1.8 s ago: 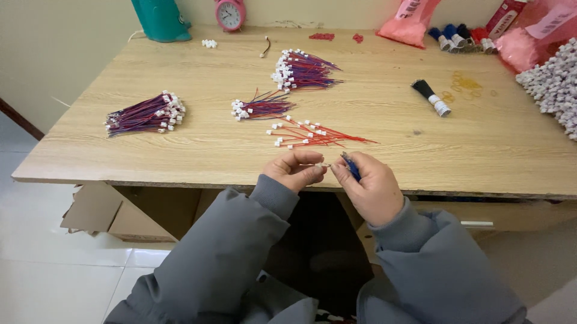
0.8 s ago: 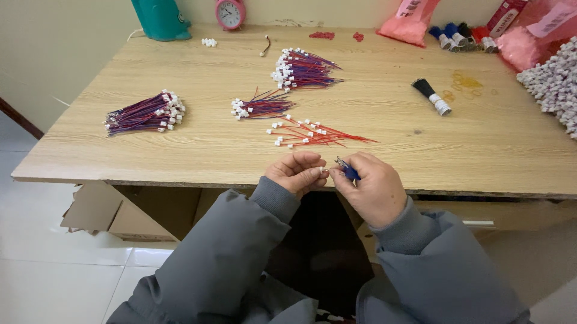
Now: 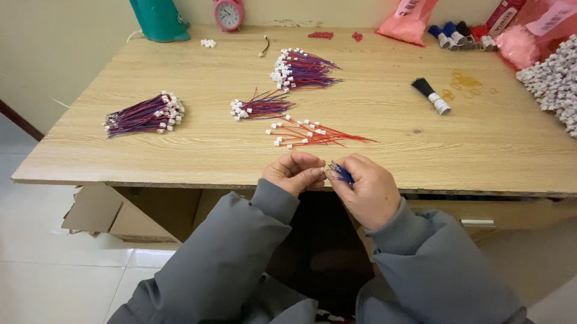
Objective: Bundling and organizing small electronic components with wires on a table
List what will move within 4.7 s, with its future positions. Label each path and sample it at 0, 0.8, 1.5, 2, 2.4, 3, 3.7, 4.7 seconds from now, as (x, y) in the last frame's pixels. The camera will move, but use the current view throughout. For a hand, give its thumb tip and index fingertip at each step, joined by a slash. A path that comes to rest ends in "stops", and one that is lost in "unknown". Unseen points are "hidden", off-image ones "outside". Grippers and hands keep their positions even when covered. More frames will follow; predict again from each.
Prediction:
bunch of blue wires: (343, 174) (343, 172) (347, 171) (345, 172) (400, 149) (382, 156) (363, 166) (348, 175)
red wire with white connector: (325, 169) (324, 169) (323, 171) (324, 173) (267, 96) hidden hidden hidden
red wire with white connector: hidden hidden hidden hidden hidden (300, 145) (321, 161) (323, 179)
left hand: (319, 170)/(316, 159) (319, 168)/(316, 159) (317, 170)/(319, 163) (319, 171)/(320, 165) (261, 97)/(257, 91) (293, 151)/(292, 142) (302, 163)/(304, 157) (313, 172)/(316, 168)
right hand: (329, 175)/(333, 173) (330, 176)/(334, 172) (332, 170)/(332, 172) (329, 171)/(331, 173) (384, 143)/(376, 153) (370, 148)/(361, 160) (342, 163)/(344, 169) (331, 177)/(334, 177)

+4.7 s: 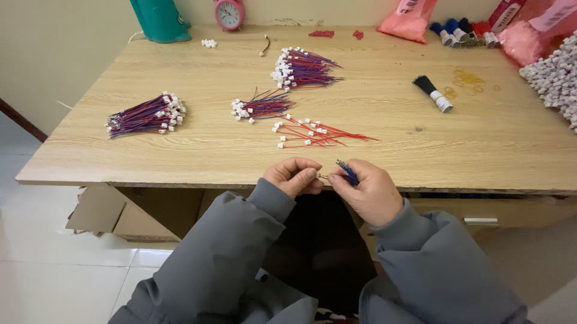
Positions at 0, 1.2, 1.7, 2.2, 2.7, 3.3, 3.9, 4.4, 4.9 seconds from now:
bunch of blue wires: (350, 174) (361, 163) (401, 150) (397, 129) (364, 149) (342, 167) (348, 169) (339, 174) (339, 175)
red wire with white connector: (325, 177) (330, 166) (265, 97) hidden hidden hidden hidden hidden hidden
red wire with white connector: hidden hidden hidden (307, 155) (316, 158) (322, 166) stops
left hand: (314, 170)/(318, 167) (316, 153)/(316, 149) (261, 101)/(250, 86) (288, 151)/(287, 145) (302, 161)/(305, 154) (319, 165)/(318, 161) (312, 169)/(316, 159) stops
right hand: (333, 176)/(335, 176) (348, 158)/(345, 165) (390, 141)/(376, 151) (387, 118)/(378, 119) (348, 145)/(343, 145) (327, 162)/(329, 173) (327, 165)/(330, 166) (328, 176)/(326, 173) (327, 177)/(327, 175)

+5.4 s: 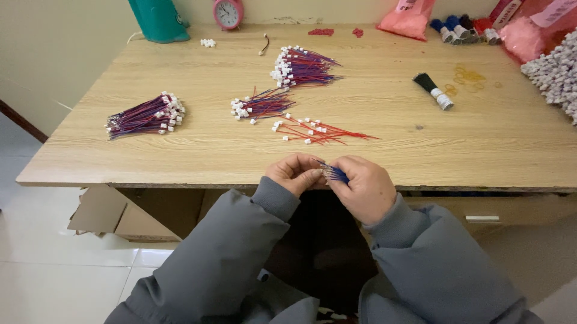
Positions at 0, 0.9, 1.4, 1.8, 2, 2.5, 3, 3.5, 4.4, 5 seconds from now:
bunch of blue wires: (338, 174) (326, 133) (368, 134) (391, 141) (393, 149) (406, 156) (404, 158) (402, 159) (365, 130) (327, 182)
red wire with white connector: (323, 171) (272, 116) hidden hidden hidden hidden hidden hidden hidden hidden
pile of red wires with white connectors: (317, 131) (306, 132) (331, 137) (345, 139) (352, 140) (352, 142) (339, 141) stops
small bunch of red wires with white connectors: hidden hidden hidden hidden hidden hidden (347, 132) (350, 130) (347, 124) (304, 170)
left hand: (321, 171)/(321, 161) (272, 122)/(269, 114) (308, 141)/(305, 131) (328, 151)/(329, 141) (340, 149)/(339, 138) (341, 131)/(341, 121) (327, 127)/(330, 119) (332, 130)/(332, 124) (336, 124)/(335, 122) (291, 154)/(300, 151)
right hand: (331, 177)/(329, 174) (320, 139)/(322, 134) (354, 135)/(360, 126) (378, 136)/(378, 137) (380, 144)/(381, 144) (392, 148)/(391, 149) (390, 152)/(389, 152) (387, 155)/(386, 153) (356, 129)/(353, 125) (311, 179)/(308, 179)

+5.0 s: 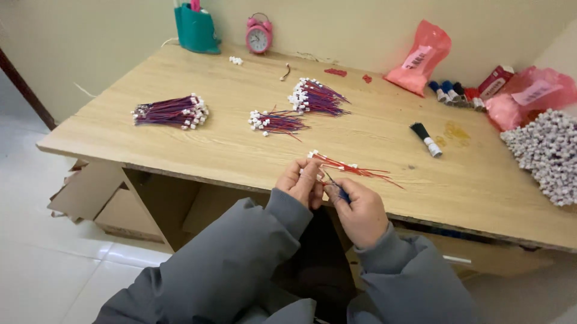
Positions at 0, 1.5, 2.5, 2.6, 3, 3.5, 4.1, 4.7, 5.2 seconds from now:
bunch of blue wires: (342, 193) (346, 197) (398, 155) (385, 158) (384, 156) (343, 182) (342, 187) (349, 184) (370, 206)
small bunch of red wires with white connectors: (320, 180) (321, 208) (305, 179) (307, 178) (310, 187) (327, 205) (327, 207) (328, 208) (324, 198)
left hand: (312, 164)/(319, 163) (315, 183)/(315, 188) (291, 149)/(294, 148) (293, 150)/(295, 149) (302, 162)/(303, 164) (318, 176)/(321, 176) (317, 178)/(320, 180) (318, 178)/(321, 179) (308, 178)/(312, 176)
right hand: (328, 187)/(325, 187) (329, 192)/(329, 193) (388, 145)/(380, 146) (376, 150)/(369, 152) (376, 153)/(368, 154) (332, 179)/(330, 182) (326, 183)/(325, 185) (331, 181)/(333, 182) (349, 199)/(350, 198)

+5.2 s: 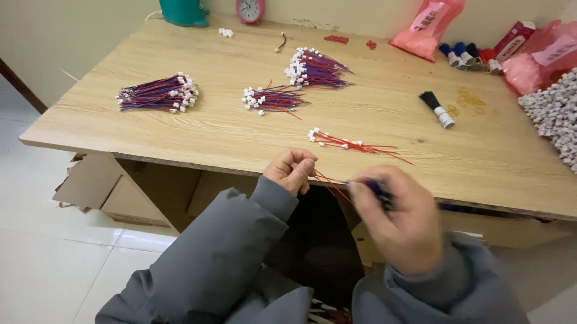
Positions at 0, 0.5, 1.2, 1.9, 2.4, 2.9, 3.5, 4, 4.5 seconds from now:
bunch of blue wires: (378, 192) (347, 175) (346, 176) (355, 169) (401, 154) (365, 163) (354, 178) (356, 173) (347, 178)
small bunch of red wires with white connectors: (326, 182) (323, 174) (324, 175) (327, 172) (272, 108) (305, 152) (325, 173) (329, 180) (328, 178)
left hand: (308, 161)/(313, 159) (313, 163)/(319, 160) (314, 165)/(319, 161) (318, 161)/(318, 157) (263, 95)/(261, 97) (307, 156)/(311, 134) (321, 168)/(326, 160) (324, 174)/(324, 169) (323, 172)/(325, 164)
right hand: (354, 185)/(355, 184) (334, 172)/(334, 172) (334, 175)/(336, 174) (342, 163)/(339, 166) (392, 149)/(380, 156) (356, 159)/(349, 160) (335, 170)/(333, 168) (348, 165)/(343, 167) (337, 174)/(334, 175)

